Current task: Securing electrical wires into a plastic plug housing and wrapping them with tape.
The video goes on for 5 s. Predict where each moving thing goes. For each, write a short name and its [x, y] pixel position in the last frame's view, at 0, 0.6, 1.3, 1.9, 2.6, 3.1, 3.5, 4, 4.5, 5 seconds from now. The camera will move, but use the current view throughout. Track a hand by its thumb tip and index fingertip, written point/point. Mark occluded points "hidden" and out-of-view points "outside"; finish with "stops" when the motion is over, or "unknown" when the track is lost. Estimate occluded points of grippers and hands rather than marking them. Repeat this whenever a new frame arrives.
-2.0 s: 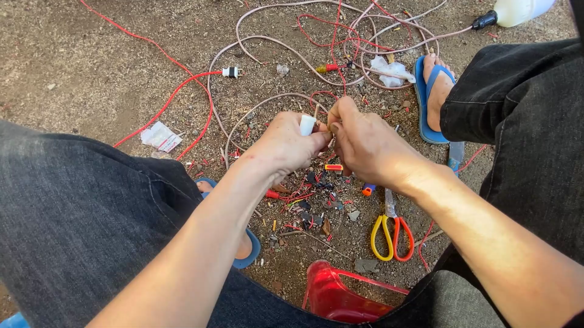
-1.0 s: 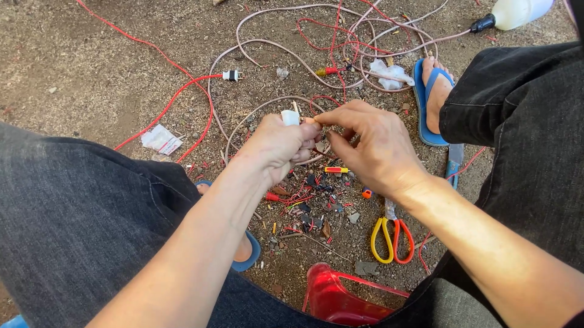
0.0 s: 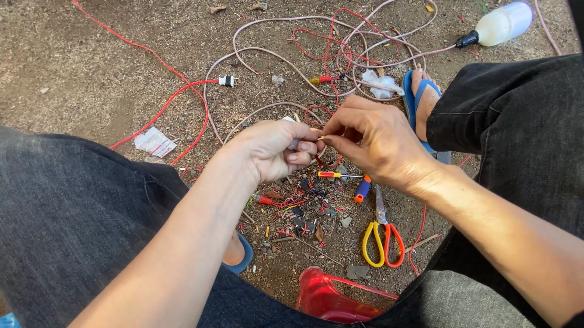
white plastic plug housing: [292, 142] [285, 114] [307, 120] [302, 127] [297, 125] [292, 124] [298, 125] stops
red wire with brass plug pins: [320, 142] [323, 126] [330, 121] [328, 132] [325, 139] [320, 141] [321, 144] stops
left hand: [315, 134]/[315, 137] [305, 119]/[315, 119] [331, 126]/[323, 120] [318, 135]/[325, 128] [322, 125]/[317, 129] [313, 126]/[312, 128] [314, 131]/[315, 129] [314, 127]/[315, 131] [314, 126]/[312, 131] [320, 128]/[315, 133]
right hand: [332, 142]/[331, 139] [339, 127]/[339, 122] [335, 118]/[331, 127] [337, 121]/[334, 140] [327, 133]/[325, 135] [326, 132]/[323, 135] [324, 139]/[322, 140] [327, 133]/[321, 134] [326, 133]/[323, 135] [328, 136]/[324, 139]

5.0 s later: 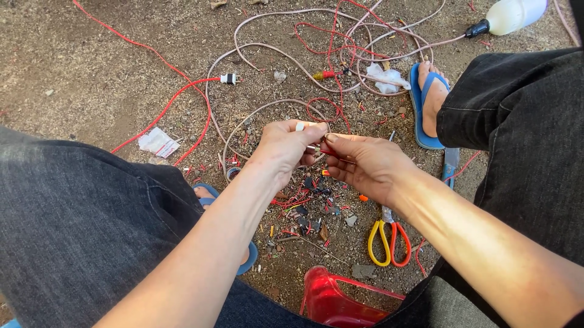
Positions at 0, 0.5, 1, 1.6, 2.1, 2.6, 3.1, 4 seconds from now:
white plastic plug housing: [299, 127] [302, 124] [300, 124] [301, 122] [313, 128] [317, 134] [314, 154] [304, 163]
red wire with brass plug pins: [325, 146] [326, 143] [325, 144] [327, 141] [348, 122] [348, 120] [343, 127] [329, 139]
left hand: [322, 128]/[318, 133] [325, 125]/[321, 131] [323, 125]/[319, 133] [323, 125]/[320, 132] [304, 120]/[312, 117] [315, 132]/[320, 119] [337, 127]/[323, 127] [331, 125]/[325, 127]
right hand: [331, 136]/[327, 139] [331, 136]/[327, 139] [331, 131]/[324, 138] [331, 128]/[324, 138] [355, 112]/[349, 120] [356, 113]/[351, 120] [350, 126]/[345, 130] [335, 131]/[330, 135]

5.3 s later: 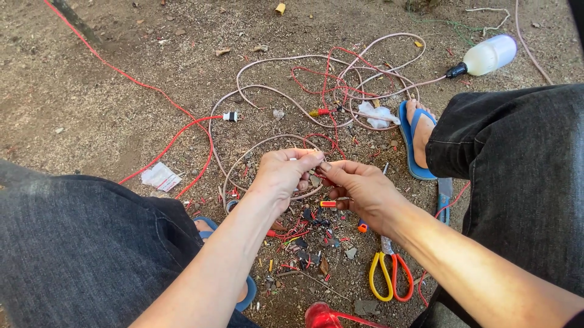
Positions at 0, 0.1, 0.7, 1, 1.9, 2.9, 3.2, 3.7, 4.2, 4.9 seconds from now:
red wire with brass plug pins: [320, 169] [321, 169] [321, 171] [321, 171] [321, 177] [317, 184] [317, 185] [319, 189] stops
left hand: [320, 155]/[317, 157] [319, 156]/[316, 158] [319, 160]/[316, 163] [318, 157]/[314, 162] [317, 159]/[313, 165] [310, 167]/[312, 169] [313, 169]/[313, 172] [314, 172]/[316, 175] stops
right hand: [322, 162]/[322, 172] [322, 162]/[321, 171] [323, 166]/[323, 172] [323, 166]/[322, 172] [324, 170]/[323, 174] [319, 175]/[319, 178] [319, 180]/[319, 183] [318, 185]/[318, 186] stops

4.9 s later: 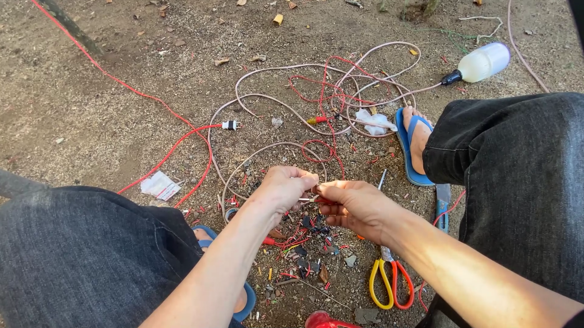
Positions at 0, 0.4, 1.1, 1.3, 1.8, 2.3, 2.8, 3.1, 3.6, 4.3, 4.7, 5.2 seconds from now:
white plastic plug housing: hidden hidden hidden hidden hidden hidden hidden hidden [285, 196] [278, 182] [273, 206] [270, 207]
red wire with brass plug pins: [316, 195] [317, 195] [321, 190] [320, 190] [319, 187] [317, 182] [315, 185] [313, 188] [317, 190] [311, 194] stops
left hand: [311, 178]/[311, 182] [311, 181]/[312, 182] [316, 178]/[315, 178] [316, 179]/[315, 178] [318, 171]/[315, 173] [319, 165]/[316, 170] [317, 169]/[316, 173] [315, 173]/[314, 178] [322, 175]/[321, 177] [313, 183]/[311, 182] stops
right hand: [319, 190]/[316, 192] [319, 190]/[317, 192] [324, 182]/[319, 186] [323, 183]/[319, 188] [325, 178]/[320, 182] [323, 177]/[317, 177] [323, 179]/[315, 181] [321, 184]/[313, 183] [325, 186]/[318, 186] [321, 190]/[312, 190] stops

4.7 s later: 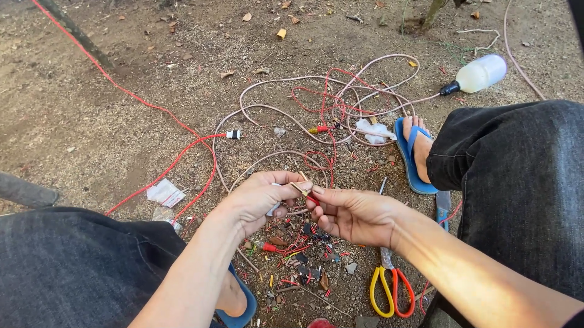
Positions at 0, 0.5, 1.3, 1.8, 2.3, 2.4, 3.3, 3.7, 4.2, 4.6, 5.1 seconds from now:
white plastic plug housing: [273, 209] [270, 210] [274, 213] [275, 215] [275, 212] [275, 214] [280, 194] [277, 191] stops

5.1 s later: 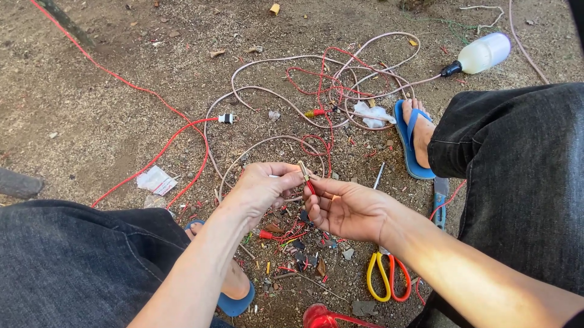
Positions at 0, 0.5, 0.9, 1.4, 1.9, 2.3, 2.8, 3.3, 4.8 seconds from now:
white plastic plug housing: [274, 178] hidden hidden hidden hidden hidden hidden hidden [288, 178]
red wire with brass plug pins: [308, 183] [311, 187] [310, 191] [313, 193] [314, 193] [316, 203] [317, 206] [314, 202] [318, 165]
left hand: [305, 176]/[304, 173] [307, 180]/[306, 175] [302, 176]/[303, 175] [305, 177]/[305, 177] [306, 176]/[305, 177] [305, 195]/[308, 188] [289, 183]/[293, 185] [311, 189]/[309, 190] [304, 140]/[302, 154]
right hand: [314, 176]/[311, 186] [316, 181]/[312, 191] [315, 186]/[310, 195] [314, 189]/[310, 197] [317, 192]/[314, 198] [318, 200]/[314, 208] [319, 200]/[314, 207] [314, 197]/[313, 204] [324, 163]/[320, 160]

